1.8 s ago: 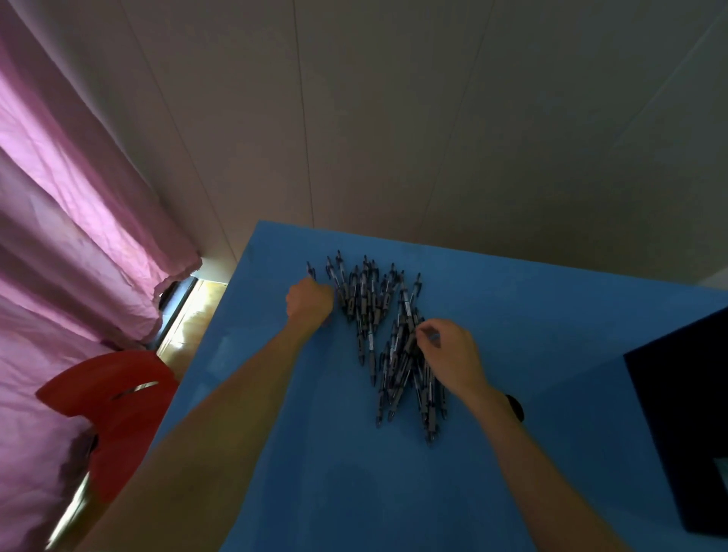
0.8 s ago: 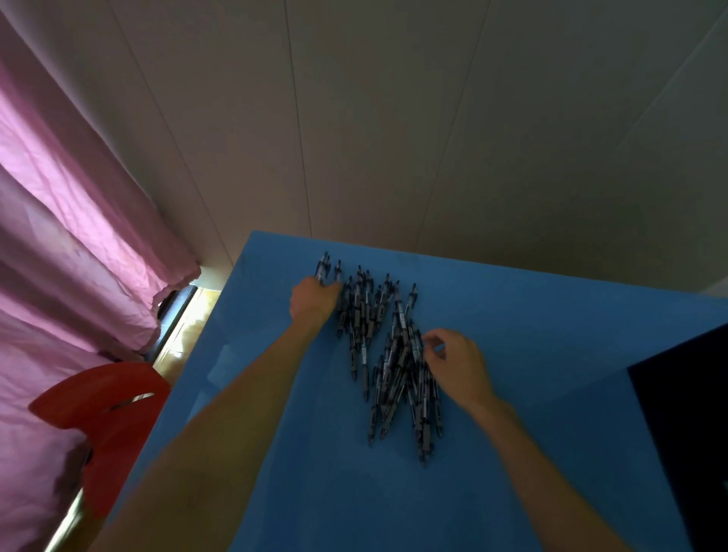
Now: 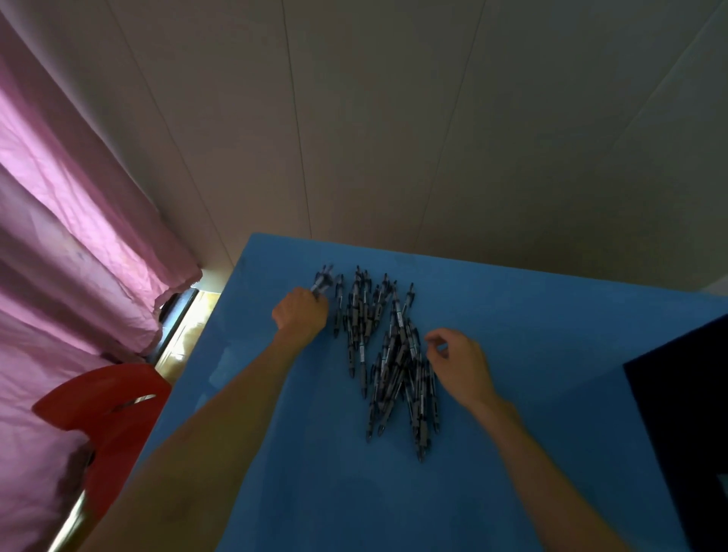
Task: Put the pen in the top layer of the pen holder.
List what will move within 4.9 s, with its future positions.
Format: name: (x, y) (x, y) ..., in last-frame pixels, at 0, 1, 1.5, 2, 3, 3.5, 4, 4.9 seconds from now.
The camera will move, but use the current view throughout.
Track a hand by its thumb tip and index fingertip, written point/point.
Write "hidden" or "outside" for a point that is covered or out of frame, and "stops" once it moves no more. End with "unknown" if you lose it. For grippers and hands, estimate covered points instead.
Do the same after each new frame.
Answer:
bunch of black gel pens: (321, 283) (335, 286) (353, 288) (318, 313) (289, 347) (383, 383) (648, 530) outside
left hand: (317, 298)/(305, 309) (332, 301)/(319, 303) (362, 303)/(342, 313) (331, 322)/(325, 324) (304, 340)/(298, 373) (381, 405)/(357, 418) outside outside
right hand: (431, 347)/(425, 338) (436, 351)/(430, 346) (434, 359)/(425, 355) (404, 355)/(396, 350) (399, 392)/(392, 386) (467, 455)/(462, 442) outside outside

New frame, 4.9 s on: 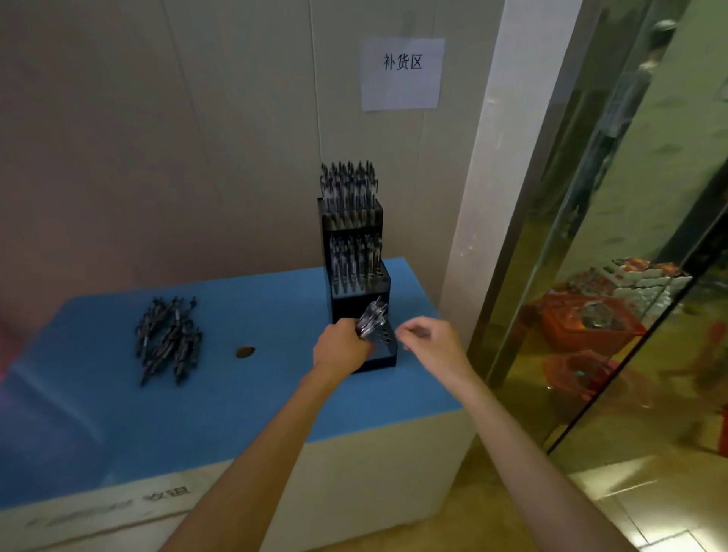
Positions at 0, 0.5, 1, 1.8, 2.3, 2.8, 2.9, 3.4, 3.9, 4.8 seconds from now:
bunch of black gel pens: (371, 319) (358, 284) (331, 267) (324, 260) (329, 261) (333, 266) (332, 267) (329, 256) (327, 255) (305, 253)
left hand: (369, 345)/(359, 345) (366, 302)/(352, 306) (337, 287)/(326, 293) (328, 276)/(318, 281) (331, 278)/(323, 282) (332, 277)/(327, 280) (332, 276)/(326, 280) (332, 265)/(324, 279) (336, 268)/(331, 273) (317, 262)/(308, 272)
right hand: (396, 331)/(394, 336) (357, 286)/(358, 297) (390, 231)/(386, 239) (380, 235)/(384, 243) (367, 259)/(371, 269) (333, 258)/(337, 270) (336, 258)/(337, 268) (345, 242)/(342, 248) (353, 231)/(354, 238) (330, 246)/(338, 249)

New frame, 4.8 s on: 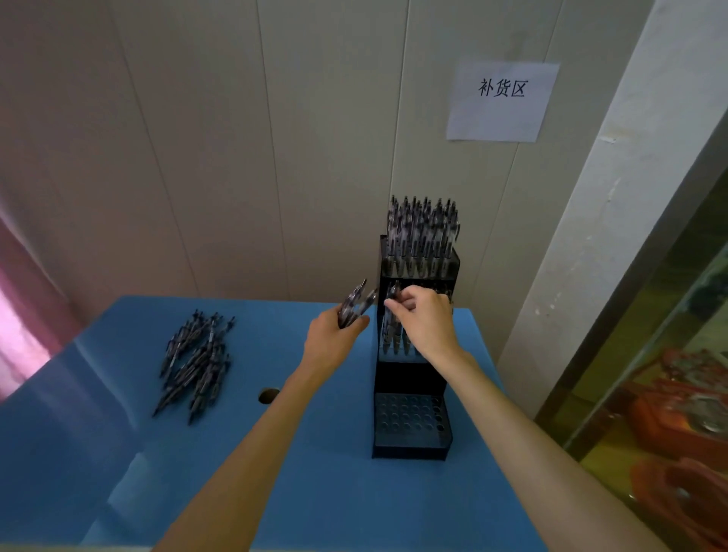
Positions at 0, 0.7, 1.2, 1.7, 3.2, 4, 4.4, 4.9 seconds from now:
bunch of black gel pens: (354, 305) (364, 313) (357, 319) (359, 314) (367, 331) hidden hidden hidden
black gel pen: hidden (375, 311) (411, 304) (405, 314) hidden hidden hidden hidden
black gel pen: hidden hidden hidden hidden hidden (364, 327) (368, 325) (390, 324)
left hand: (366, 317)/(353, 330) (376, 325)/(365, 337) (359, 340)/(345, 343) (350, 333)/(340, 337) (371, 338)/(355, 346) (351, 331)/(342, 341) (358, 329)/(346, 339) (382, 331)/(368, 339)
right hand: (386, 300)/(395, 305) (377, 313)/(376, 315) (422, 289)/(421, 293) (408, 300)/(410, 306) (427, 293)/(422, 297) (417, 301)/(421, 299) (411, 320)/(413, 327) (399, 338)/(398, 330)

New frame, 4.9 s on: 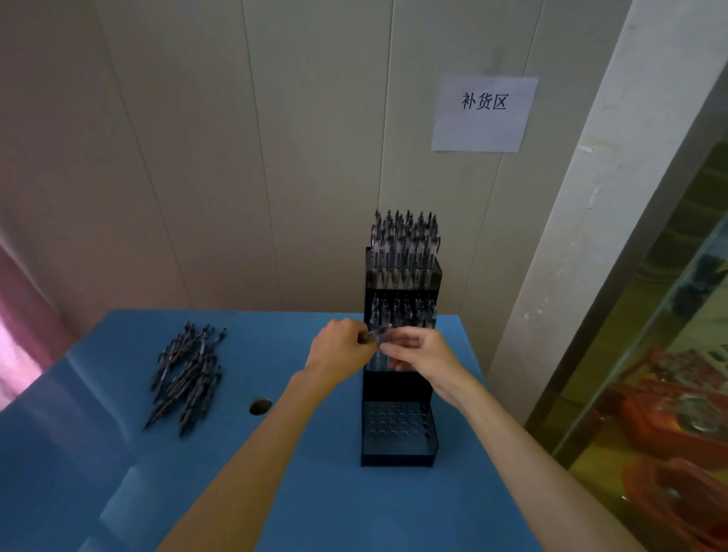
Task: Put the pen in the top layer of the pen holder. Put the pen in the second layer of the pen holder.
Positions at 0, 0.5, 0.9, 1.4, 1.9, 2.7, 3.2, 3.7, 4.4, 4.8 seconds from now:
black gel pen: (374, 335) (401, 325) (418, 320) (412, 323) hidden hidden hidden hidden hidden hidden
left hand: (366, 341)/(353, 350) (380, 350)/(366, 352) (372, 346)/(362, 343) (367, 344)/(359, 335) (369, 342)/(361, 334) (247, 410)/(235, 381) (54, 474)/(57, 440) (10, 452)/(25, 427) (125, 396)/(128, 406) (165, 382)/(158, 386)
right hand: (383, 348)/(382, 341) (418, 313)/(413, 313) (421, 305)/(422, 308) (413, 312)/(414, 315) (409, 341)/(415, 348) (288, 403)/(289, 383) (134, 444)/(146, 429) (106, 446)/(121, 434) (179, 392)/(182, 391) (189, 384)/(188, 384)

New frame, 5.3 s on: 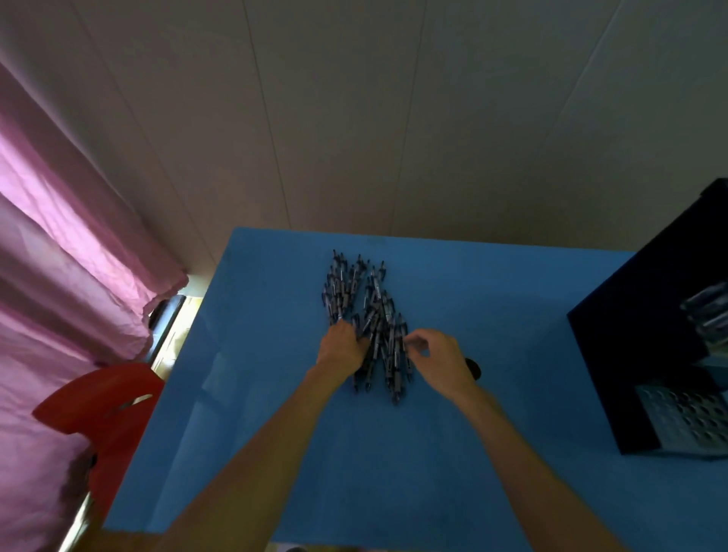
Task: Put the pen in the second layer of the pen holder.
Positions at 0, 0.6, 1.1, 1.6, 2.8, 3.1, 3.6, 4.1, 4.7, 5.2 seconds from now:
bunch of black gel pens: (365, 327) (384, 326) (345, 316) (345, 337) (320, 310) (310, 308) (335, 318) (317, 327) (304, 320) (294, 331)
left hand: (363, 339)/(354, 345) (370, 337)/(360, 348) (347, 326)/(341, 346) (352, 357)/(339, 367) (333, 325)/(320, 338) (314, 322)/(309, 337) (351, 333)/(336, 343) (324, 345)/(314, 358) (321, 317)/(305, 338) (309, 321)/(307, 346)
right hand: (410, 346)/(404, 342) (424, 353)/(417, 347) (418, 353)/(410, 348) (413, 357)/(405, 352) (410, 345)/(403, 344) (408, 346)/(400, 345) (402, 348)/(396, 346) (401, 346)/(393, 343) (378, 332)/(369, 327) (368, 333)/(360, 328)

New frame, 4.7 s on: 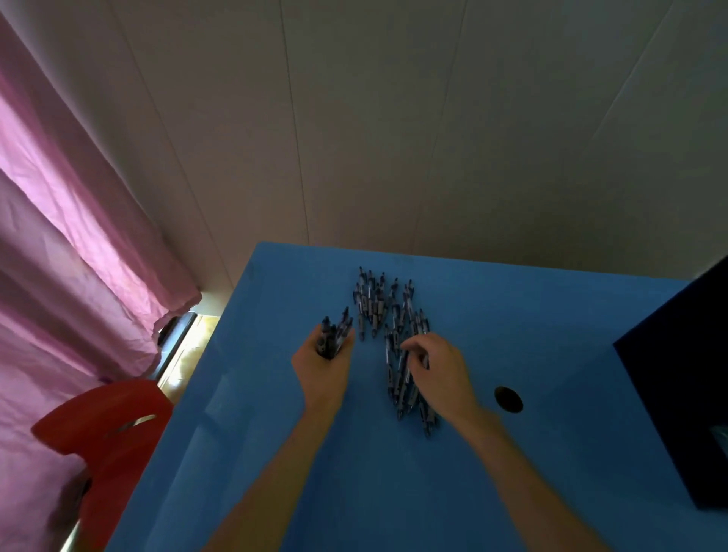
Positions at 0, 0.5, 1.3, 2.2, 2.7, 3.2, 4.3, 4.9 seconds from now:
bunch of black gel pens: (333, 336) (321, 348) (337, 338) (662, 428) outside outside outside outside
left hand: (351, 334)/(335, 356) (337, 338)/(334, 366) (351, 354)/(341, 365) (661, 474)/(639, 472) outside outside outside outside
right hand: (412, 353)/(402, 347) (401, 354)/(392, 348) (415, 361)/(406, 353) outside outside outside outside outside

